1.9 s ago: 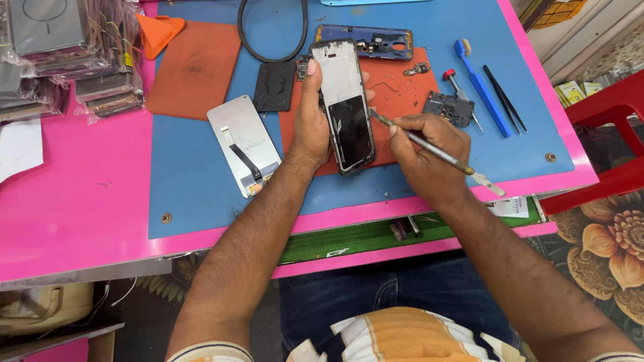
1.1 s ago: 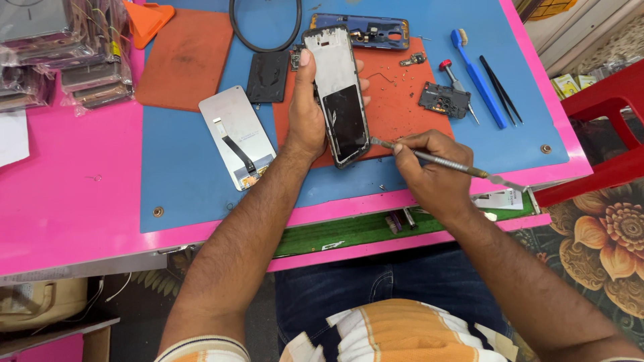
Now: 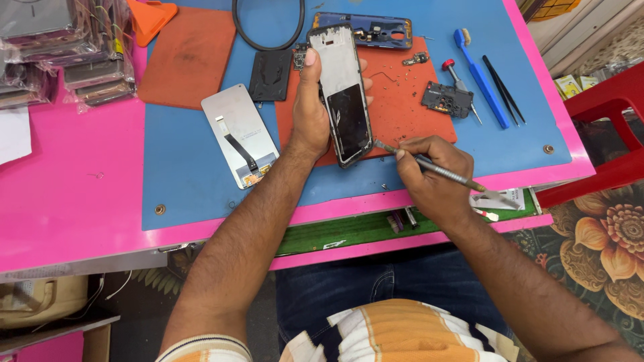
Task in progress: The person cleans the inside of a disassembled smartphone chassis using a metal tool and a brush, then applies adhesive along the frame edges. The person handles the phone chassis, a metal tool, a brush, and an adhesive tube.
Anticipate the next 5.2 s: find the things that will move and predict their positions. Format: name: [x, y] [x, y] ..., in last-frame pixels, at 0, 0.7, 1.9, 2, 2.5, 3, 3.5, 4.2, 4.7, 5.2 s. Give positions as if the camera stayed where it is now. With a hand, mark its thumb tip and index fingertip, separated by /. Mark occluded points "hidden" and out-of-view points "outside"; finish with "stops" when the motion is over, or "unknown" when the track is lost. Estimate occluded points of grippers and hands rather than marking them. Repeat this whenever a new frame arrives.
phone chassis frame: [341, 96] [347, 96] [371, 116] [367, 102] [338, 64] [348, 64] [357, 69] [359, 60] [356, 67] [362, 107]
metal scraper tool: [445, 173] [463, 158] [511, 157] [489, 157] [402, 163] [394, 148] [388, 168] [388, 173] [402, 167] [441, 105]
left hand: [304, 56]/[355, 55] [313, 49]/[361, 54] [371, 145]/[366, 86] [366, 132]/[355, 76] [349, 90]/[322, 33] [352, 97]/[326, 39] [358, 101]/[340, 39] [359, 91]/[348, 30] [357, 98]/[343, 37] [364, 133]/[357, 75]
right hand: [403, 150]/[406, 148] [432, 133]/[434, 122] [487, 125]/[484, 106] [459, 127]/[457, 113] [370, 179]/[375, 129] [365, 172]/[366, 115] [358, 175]/[357, 132] [361, 176]/[353, 144] [381, 177]/[375, 145] [427, 103]/[431, 94]

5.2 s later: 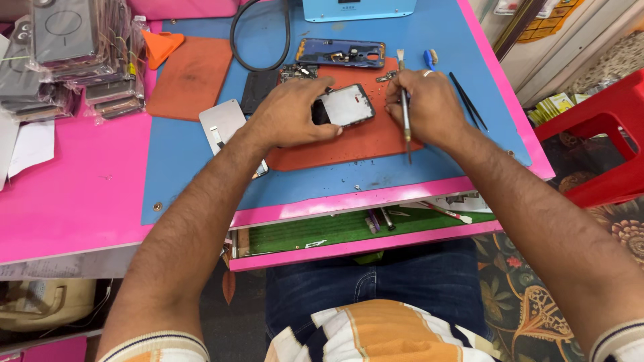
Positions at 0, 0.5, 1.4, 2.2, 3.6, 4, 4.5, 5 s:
phone chassis frame: [334, 109] [341, 129] [350, 135] stops
metal scraper tool: [404, 107] [391, 110] [451, 124] [479, 126] [522, 127] [563, 87] [466, 56] [456, 54]
left hand: [336, 132]/[330, 81] [341, 154]/[342, 100] [326, 118]/[302, 86] [317, 90]/[312, 91] [324, 266]/[318, 253] [302, 324]/[311, 281] [284, 206]/[292, 192] [319, 163]/[315, 110]
right hand: [392, 105]/[395, 96] [390, 100]/[383, 93] [434, 117]/[441, 116] [453, 110]/[469, 105] [490, 98]/[480, 92] [545, 76]/[539, 78] [470, 69]/[491, 64] [442, 70]/[454, 53]

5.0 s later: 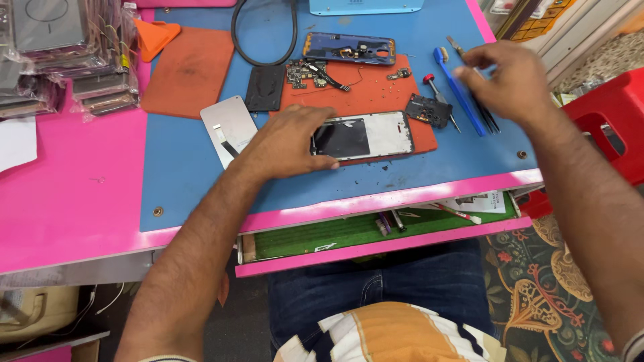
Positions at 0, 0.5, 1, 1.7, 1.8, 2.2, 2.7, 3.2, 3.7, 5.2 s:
phone chassis frame: [361, 137] [351, 109] [352, 107] [353, 104] [351, 103] [348, 105] [350, 106] [348, 111] [364, 105] [336, 114]
metal scraper tool: [465, 57] [476, 83] stops
left hand: [334, 167]/[330, 112] [327, 141]/[314, 78] [304, 103]/[297, 86] [299, 90]/[297, 87] [295, 88]/[295, 87] [290, 86]/[292, 89] [294, 86]/[297, 91] [299, 90]/[299, 93] [296, 95]/[304, 86] [315, 93]/[308, 89]
right hand: [457, 73]/[468, 56] [368, 135]/[372, 75] [372, 132]/[377, 77] [409, 79]/[406, 72] [412, 77]/[408, 68] [410, 84]/[407, 65] [407, 83]/[402, 71] [399, 87]/[397, 77] [414, 75]/[413, 66] [330, 96]/[356, 86]

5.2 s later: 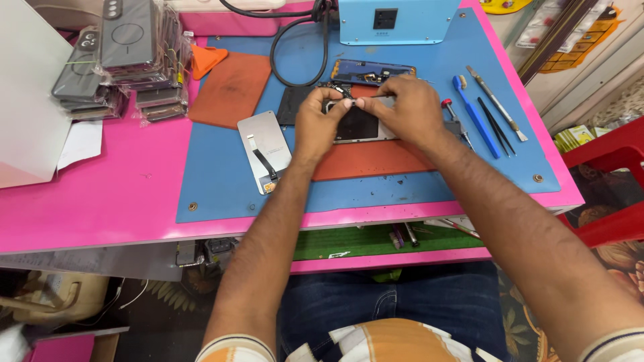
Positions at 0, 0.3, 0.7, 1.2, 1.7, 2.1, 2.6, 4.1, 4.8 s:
phone chassis frame: [364, 122] [368, 120] [373, 117] [349, 143] [374, 133] [383, 134] [374, 96] [333, 88] [389, 120]
adhesive tube: hidden [122, 141] [122, 141] [305, 121] [455, 55] [456, 55] [537, 69] [435, 52] [435, 51]
left hand: [346, 102]/[340, 99] [340, 100]/[340, 97] [339, 110]/[341, 92] [342, 114]/[342, 101] [348, 122]/[344, 119] [373, 142]/[359, 121] [376, 131]/[350, 81] [312, 86]/[339, 86] [352, 95]/[351, 81]
right hand: [360, 105]/[383, 97] [377, 99]/[379, 94] [413, 91]/[409, 71] [332, 141]/[327, 115] [440, 57]/[423, 60] [465, 51]/[445, 54] [518, 78]/[523, 70] [444, 58]/[454, 43] [405, 96]/[394, 103]

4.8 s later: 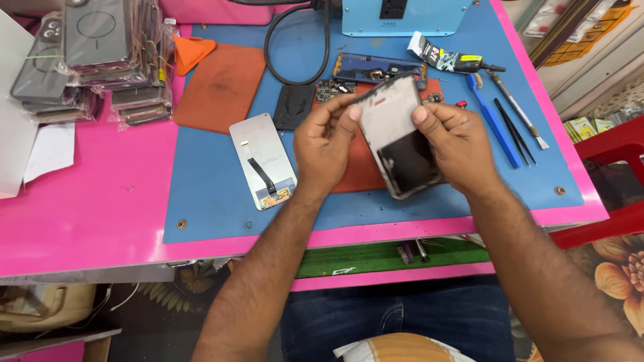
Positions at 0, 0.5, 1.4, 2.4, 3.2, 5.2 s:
phone chassis frame: [399, 138] [400, 140] [361, 128] [359, 130] [376, 159] [378, 162]
metal scraper tool: [518, 110] [518, 110] [510, 102] [616, 90] [474, 167] [455, 188]
left hand: [360, 112]/[356, 94] [352, 109]/[356, 103] [330, 101]/[336, 96] [337, 110]/[332, 99] [363, 126]/[348, 100] [295, 356]/[290, 356]
right hand: [418, 111]/[404, 117] [418, 113]/[403, 119] [507, 126]/[512, 116] [613, 101]/[608, 82] [435, 150]/[431, 136] [416, 168]/[421, 156]

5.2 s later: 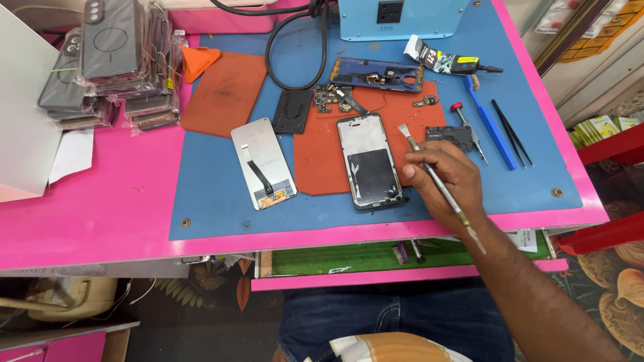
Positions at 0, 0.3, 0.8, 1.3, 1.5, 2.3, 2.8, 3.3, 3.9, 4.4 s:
phone chassis frame: [369, 162] [369, 162] [369, 162] [368, 157] [368, 150] [367, 134] stops
metal scraper tool: [442, 187] [442, 187] [439, 185] [406, 207] [406, 207] [436, 131] [430, 131] [426, 132] [429, 131] [432, 132]
left hand: [295, 350]/[290, 350] [296, 328]/[292, 324] [330, 167]/[321, 164] [357, 110]/[341, 117] [357, 92]/[353, 104] [331, 81]/[354, 84] stops
right hand: [405, 167]/[411, 155] [408, 166]/[410, 156] [407, 163]/[409, 147] [375, 216]/[380, 184] [376, 212]/[383, 184] [397, 103]/[401, 95] [396, 107]/[402, 98] [390, 108]/[397, 98] [396, 104]/[399, 98] [400, 105]/[404, 99]

